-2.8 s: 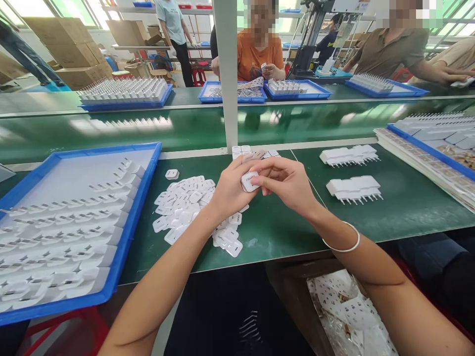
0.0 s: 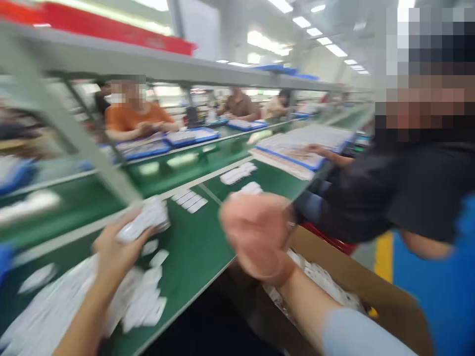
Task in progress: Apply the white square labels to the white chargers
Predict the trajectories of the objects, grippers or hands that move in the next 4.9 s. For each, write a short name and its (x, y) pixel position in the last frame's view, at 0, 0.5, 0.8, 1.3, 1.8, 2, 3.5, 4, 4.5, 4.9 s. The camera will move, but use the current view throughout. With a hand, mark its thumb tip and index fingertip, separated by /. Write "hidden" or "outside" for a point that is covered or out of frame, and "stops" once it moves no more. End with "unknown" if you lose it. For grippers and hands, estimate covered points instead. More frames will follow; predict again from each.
pair of white chargers: (145, 221) (124, 232) outside outside outside outside hidden outside hidden hidden
left hand: (163, 224)/(156, 219) (130, 244)/(130, 235) outside outside outside outside outside/(152, 344) outside/(156, 340) (133, 350)/(136, 325) (186, 257)/(186, 247)

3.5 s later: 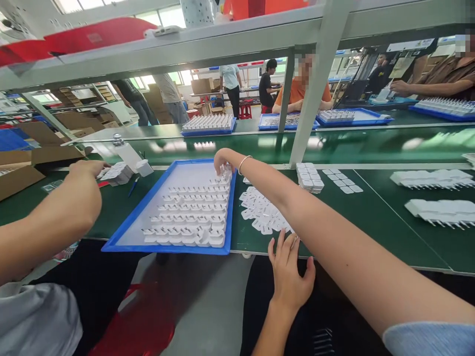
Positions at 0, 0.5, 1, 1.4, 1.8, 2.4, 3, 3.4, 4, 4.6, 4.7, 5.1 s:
pair of white chargers: (426, 211) (426, 211) (426, 211) (420, 191) (415, 196) (388, 182) (328, 173) (328, 188) (333, 189) (326, 184) stops
white square label: hidden hidden hidden hidden hidden hidden hidden hidden (347, 167) (354, 172) (350, 176) (349, 177)
left hand: (307, 261)/(305, 239) (303, 260)/(305, 240) (310, 232)/(307, 221) (361, 206)/(352, 199) (401, 199)/(391, 196) (437, 196)/(412, 176) (355, 180)/(347, 169) (350, 193)/(344, 185) (353, 194)/(355, 178) (346, 188)/(347, 172) stops

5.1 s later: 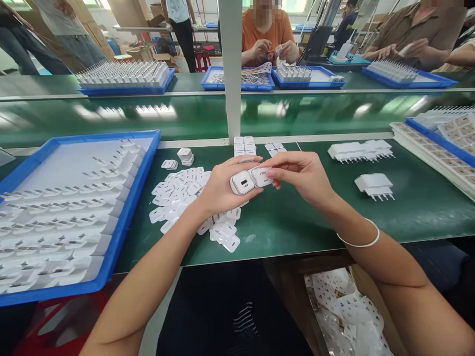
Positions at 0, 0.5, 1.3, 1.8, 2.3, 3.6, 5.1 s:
white square label: (262, 176) (263, 179) (261, 183) (261, 186) (259, 182) (262, 188) hidden
white square label: hidden hidden hidden (251, 172) (254, 166) (251, 175) (250, 186)
left hand: (263, 192)/(267, 170) (264, 192)/(268, 171) (264, 198)/(265, 182) (266, 203)/(264, 193) (266, 198)/(258, 191) (264, 200)/(262, 187) (265, 190)/(266, 175)
right hand: (266, 174)/(262, 170) (263, 176)/(262, 171) (258, 170)/(251, 164) (253, 172)/(254, 177) (254, 168)/(257, 172) (262, 174)/(254, 178) (254, 186)/(253, 182)

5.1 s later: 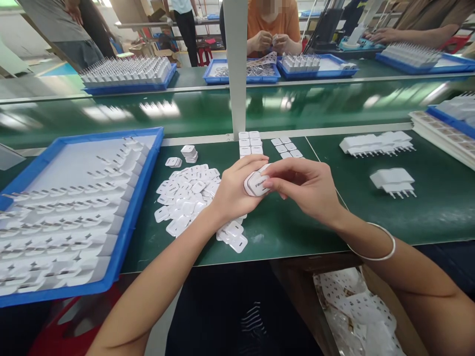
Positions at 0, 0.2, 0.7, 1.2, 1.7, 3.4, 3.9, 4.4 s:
pair of white chargers: (258, 182) (259, 183) (259, 184) (261, 184) (262, 186) hidden hidden (248, 172)
left hand: (274, 187)/(274, 171) (273, 187)/(274, 172) (271, 186)/(274, 174) (263, 186)/(274, 169) (255, 188)/(272, 169) unknown
right hand: (262, 184)/(262, 179) (261, 184)/(262, 180) (260, 184)/(264, 182) (259, 187)/(274, 173) (257, 188)/(275, 174) (257, 177)/(263, 158) unknown

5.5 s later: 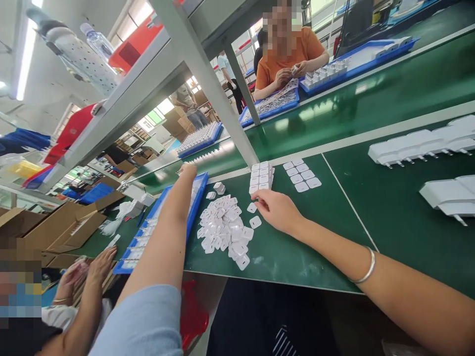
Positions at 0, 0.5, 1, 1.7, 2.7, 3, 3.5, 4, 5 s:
pair of white chargers: (453, 196) (453, 196) (453, 196) (289, 178) (256, 190) (253, 185) (259, 182) (285, 199) (266, 183)
right hand: (260, 203)/(253, 202) (257, 194)/(250, 194) (304, 156)/(315, 134) (277, 193)/(290, 161) (260, 196)/(252, 176) (263, 171)/(268, 169) (274, 163)/(281, 169) (273, 175)/(280, 180) (269, 171)/(266, 166)

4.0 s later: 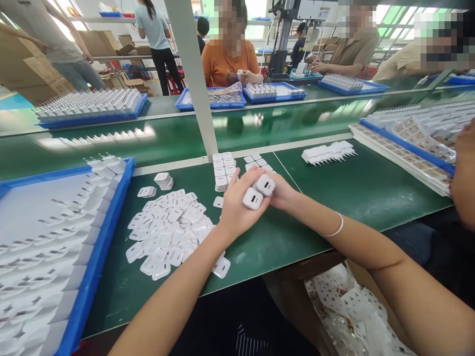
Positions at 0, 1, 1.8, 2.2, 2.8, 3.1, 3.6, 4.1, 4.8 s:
pair of white chargers: (259, 192) (238, 177) (239, 177) (241, 177) (242, 180) (242, 180) (241, 181) (236, 175) (216, 165)
white square label: (256, 158) (253, 159) (250, 169) (249, 172) (250, 174) (250, 174) (249, 176) (246, 171) (214, 153)
left hand: (269, 198)/(270, 175) (257, 185)/(251, 166) (251, 184)/(251, 163) (250, 184)/(252, 165) (249, 185)/(252, 165) (249, 186)/(253, 166) (253, 186)/(253, 166) (254, 184)/(245, 161) (222, 159)/(213, 161)
right hand: (249, 168)/(255, 173) (255, 160)/(248, 156) (253, 171)/(250, 164) (252, 173)/(249, 165) (250, 175)/(248, 167) (249, 177)/(258, 164) (247, 180)/(258, 165) (253, 159)/(248, 164) (223, 211)/(231, 213)

